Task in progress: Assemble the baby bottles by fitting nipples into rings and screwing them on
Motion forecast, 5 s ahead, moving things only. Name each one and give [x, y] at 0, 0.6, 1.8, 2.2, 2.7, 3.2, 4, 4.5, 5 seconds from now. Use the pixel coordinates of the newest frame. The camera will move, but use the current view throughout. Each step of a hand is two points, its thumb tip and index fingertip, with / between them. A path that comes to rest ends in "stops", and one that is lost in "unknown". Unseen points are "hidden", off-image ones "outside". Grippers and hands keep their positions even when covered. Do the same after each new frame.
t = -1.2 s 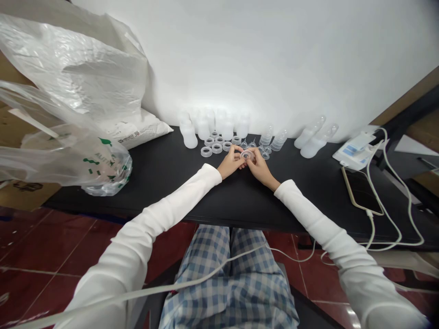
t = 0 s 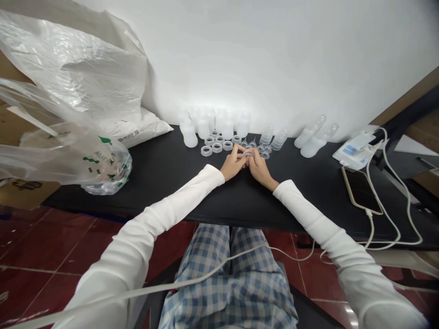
left hand: [248, 157]/[245, 153] [247, 154]/[242, 152] [246, 154]/[241, 152] [246, 154]/[240, 160] stops

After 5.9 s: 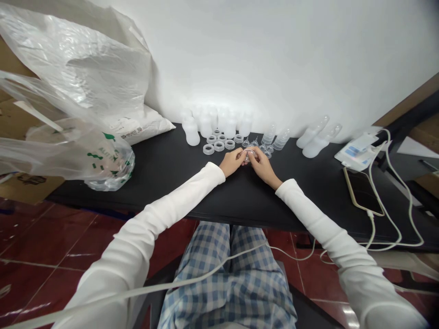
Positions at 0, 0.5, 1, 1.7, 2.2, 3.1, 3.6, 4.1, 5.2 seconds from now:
frosted baby bottle: [191, 133] [191, 133] [191, 133] [191, 133] [191, 133] [191, 133] [191, 133] [191, 130] [229, 147]
left hand: [247, 153]/[244, 159] [247, 157]/[241, 159] [246, 155]/[241, 159] [246, 157]/[241, 159] [248, 155]/[242, 160] [246, 157]/[242, 157] [216, 137]/[213, 123] [197, 136]/[177, 123] [221, 152]/[230, 142]

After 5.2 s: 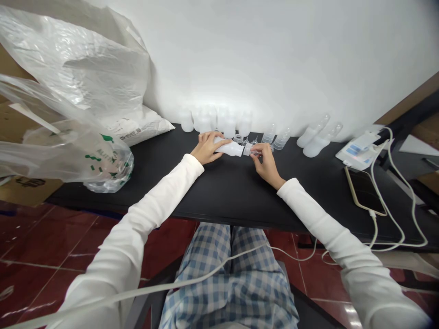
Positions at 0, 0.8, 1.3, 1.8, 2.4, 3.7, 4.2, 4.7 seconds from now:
bottle ring with clear nipple: [248, 150] [245, 154] [245, 156] [246, 157] [247, 161] [245, 156] stops
frosted baby bottle: [228, 147] [228, 153] [229, 156] stops
left hand: [220, 152]/[229, 142] [225, 160]/[232, 146] [226, 161]/[232, 147] stops
right hand: [252, 154]/[251, 150] [247, 158]/[248, 154] [248, 155]/[250, 157] [249, 155]/[250, 159] [253, 152]/[253, 165] [243, 164]/[246, 150] [244, 164]/[246, 162] [242, 166]/[245, 152]

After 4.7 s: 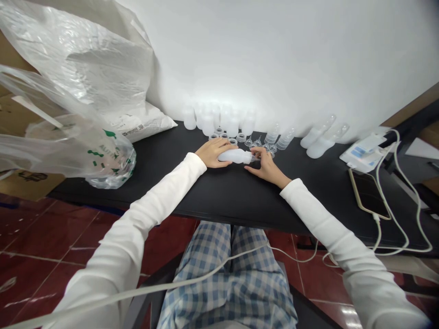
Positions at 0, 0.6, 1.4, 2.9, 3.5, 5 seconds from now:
bottle ring with clear nipple: [248, 157] [251, 158] [253, 156] [252, 153] [246, 146] [248, 155]
clear bottle cap: [288, 135] [288, 135] [288, 135] [297, 136] [264, 149] [258, 156]
left hand: [231, 161]/[237, 147] [233, 162]/[240, 148] [233, 158]/[241, 146] [233, 159]/[237, 145] [230, 154]/[232, 139] [232, 162]/[236, 146]
right hand: [245, 166]/[248, 151] [249, 159]/[253, 161] [248, 160]/[253, 159] [291, 136]/[295, 123] [258, 156]/[263, 140] [252, 161]/[253, 155]

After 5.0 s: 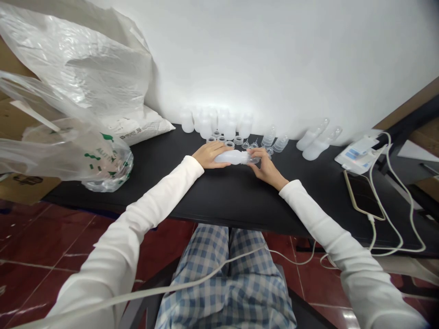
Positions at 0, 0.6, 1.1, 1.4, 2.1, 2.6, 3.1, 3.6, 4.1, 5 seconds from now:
right hand: [248, 164]/[250, 157] [246, 167]/[250, 155] [251, 158]/[252, 155] [245, 167]/[248, 152] [245, 168]/[251, 160] [257, 155]/[258, 167] [248, 161]/[252, 154] [257, 150]/[259, 161] [246, 166]/[249, 150] [258, 151]/[255, 164]

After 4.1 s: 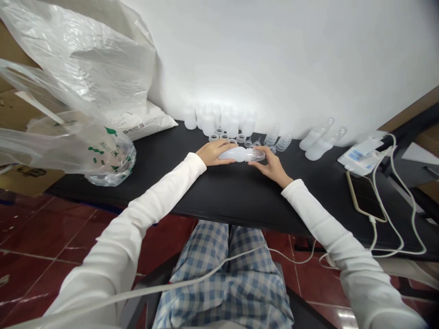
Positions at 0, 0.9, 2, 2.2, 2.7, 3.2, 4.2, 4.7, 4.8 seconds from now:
bottle ring with clear nipple: [250, 154] [253, 159] [255, 159] [253, 157] [252, 156] [254, 160] stops
frosted baby bottle: [234, 154] [238, 157] [240, 157] [238, 156] [237, 154] [239, 158] [242, 156] [244, 159] [244, 158]
clear bottle cap: [258, 154] [260, 160] [262, 160] [260, 158] [259, 157] [261, 161] stops
left hand: [233, 160]/[237, 145] [237, 163]/[242, 148] [238, 163]/[246, 151] [238, 163]/[241, 148] [237, 162]/[241, 146] [238, 165]/[242, 151] [240, 164]/[244, 153] [241, 163]/[246, 158] [241, 163]/[245, 157]
right hand: [249, 165]/[252, 148] [261, 150]/[257, 163] [265, 148]/[265, 165] [260, 153]/[254, 155] [255, 152]/[258, 157] [264, 146]/[258, 161] unknown

